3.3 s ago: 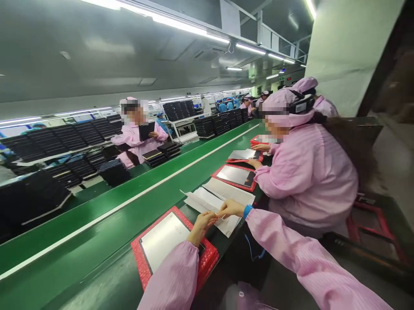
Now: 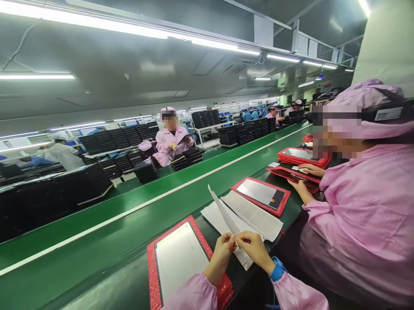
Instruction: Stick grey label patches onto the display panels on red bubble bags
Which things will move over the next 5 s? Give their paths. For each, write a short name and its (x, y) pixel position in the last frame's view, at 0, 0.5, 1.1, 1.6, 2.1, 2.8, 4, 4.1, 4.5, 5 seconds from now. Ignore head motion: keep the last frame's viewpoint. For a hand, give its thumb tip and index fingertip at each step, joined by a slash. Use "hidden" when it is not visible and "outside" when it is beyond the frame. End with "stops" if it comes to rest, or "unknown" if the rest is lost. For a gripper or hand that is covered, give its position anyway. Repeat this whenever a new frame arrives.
white backing sheet with grey labels: (224, 215) (224, 214) (225, 213) (225, 217) (226, 225) (218, 226) stops
grey label patch: hidden hidden hidden (239, 238) (260, 205) (206, 249) (200, 285) stops
left hand: (238, 235)/(236, 241) (237, 237)/(234, 242) (238, 237)/(235, 242) (237, 236)/(234, 242) (237, 240)/(233, 244) (205, 262)/(205, 261) (190, 289)/(190, 296) (190, 291)/(190, 297) (191, 294)/(190, 299) (190, 294)/(190, 298)
right hand: (237, 238)/(235, 246) (234, 239)/(232, 242) (236, 238)/(234, 244) (242, 232)/(242, 237) (263, 204)/(264, 207) (208, 279)/(199, 264) (210, 273)/(211, 272) (211, 274)/(208, 264) (214, 273)/(209, 256) (215, 273)/(210, 261)

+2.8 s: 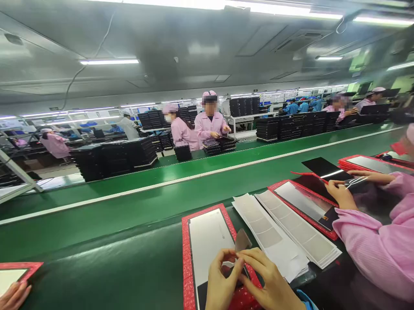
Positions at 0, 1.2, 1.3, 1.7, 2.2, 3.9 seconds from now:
grey label patch: (243, 244) (231, 275) (231, 276) stops
left hand: (241, 257)/(239, 255) (221, 275)/(220, 280) (220, 276)/(219, 281) stops
right hand: (244, 276)/(235, 257) (242, 268)/(242, 267) (243, 269)/(240, 258) (247, 270)/(242, 251) (247, 270)/(243, 256) (238, 298)/(241, 259)

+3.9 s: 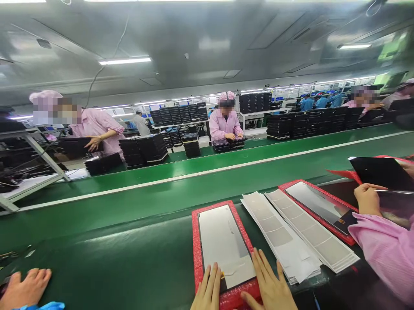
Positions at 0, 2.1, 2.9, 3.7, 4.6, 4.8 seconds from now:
white backing sheet with grey labels: (273, 228) (273, 228) (277, 220) (277, 226) (274, 223) (274, 223)
grey label patch: (279, 237) (279, 237) (287, 233) (301, 224) (243, 252) (239, 258)
right hand: (246, 291)/(251, 254) (278, 245)/(274, 237) (278, 239)/(273, 236) (310, 222)/(308, 223) (257, 253)/(255, 239) (255, 252)/(255, 239)

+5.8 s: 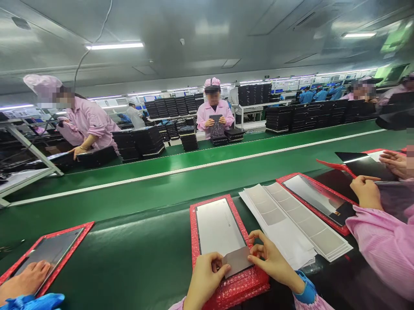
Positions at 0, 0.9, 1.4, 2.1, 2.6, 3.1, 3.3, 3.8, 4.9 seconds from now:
grey label patch: (237, 261) (236, 261) (236, 261) (236, 261) (234, 262) (234, 262) (231, 264) (232, 264) (199, 282)
display panel on red bubble bag: (223, 240) (223, 240) (223, 240) (223, 240) (223, 240) (223, 240) (223, 240) (223, 240) (188, 254)
left hand: (229, 265)/(226, 268) (228, 266)/(226, 267) (228, 268)/(226, 267) (228, 267)/(225, 269) (220, 265)/(210, 241) (218, 279)/(223, 260) (207, 282)/(215, 263) (212, 283)/(212, 263) (164, 248)/(165, 253)
right hand: (250, 256)/(249, 240) (250, 256)/(250, 243) (249, 256)/(250, 244) (250, 256)/(251, 246) (254, 259)/(246, 247) (249, 278)/(249, 247) (236, 288)/(237, 252) (236, 285)/(235, 253) (281, 257)/(274, 243)

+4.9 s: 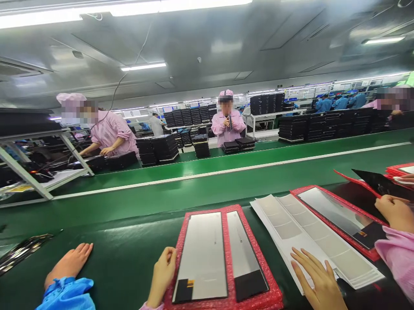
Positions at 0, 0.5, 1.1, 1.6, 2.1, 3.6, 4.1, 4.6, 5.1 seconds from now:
white backing sheet with grey labels: (287, 231) (287, 231) (280, 225) (285, 224) (285, 225) (284, 232) stops
grey label patch: (287, 231) (287, 231) (288, 229) (288, 227) (289, 231) (247, 257) (248, 276) (250, 280) (249, 280)
display panel on red bubble bag: (201, 257) (93, 241) stops
left hand: (177, 249)/(177, 255) (203, 246)/(204, 240) (283, 230)/(280, 226) (278, 230)/(283, 233) (277, 233)/(283, 237) (244, 263)/(238, 263) (241, 276)/(239, 277) (240, 282)/(233, 264) (239, 282)/(233, 265)
right hand: (296, 274)/(289, 258) (290, 239)/(287, 230) (283, 235)/(280, 228) (282, 233)/(278, 232) (288, 230)/(285, 233) (259, 254)/(261, 245) (266, 274)/(265, 254) (266, 278)/(268, 266) (266, 278)/(267, 270)

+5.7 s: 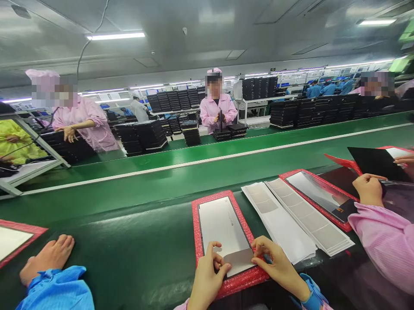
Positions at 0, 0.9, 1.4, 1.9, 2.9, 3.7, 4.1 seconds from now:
white backing sheet with grey labels: (274, 214) (274, 214) (274, 214) (274, 214) (274, 214) (273, 207) (276, 206)
grey label patch: (238, 261) (234, 262) (240, 259) (234, 262) (169, 273) hidden hidden
display panel on red bubble bag: (225, 239) (225, 239) (225, 239) (199, 241) (166, 245) (149, 236) (149, 236)
right hand: (255, 256)/(257, 256) (245, 273)/(244, 251) (226, 278)/(222, 261) (241, 276)/(241, 251) (270, 221)/(266, 209) (263, 210)/(260, 208) (266, 206)/(260, 207)

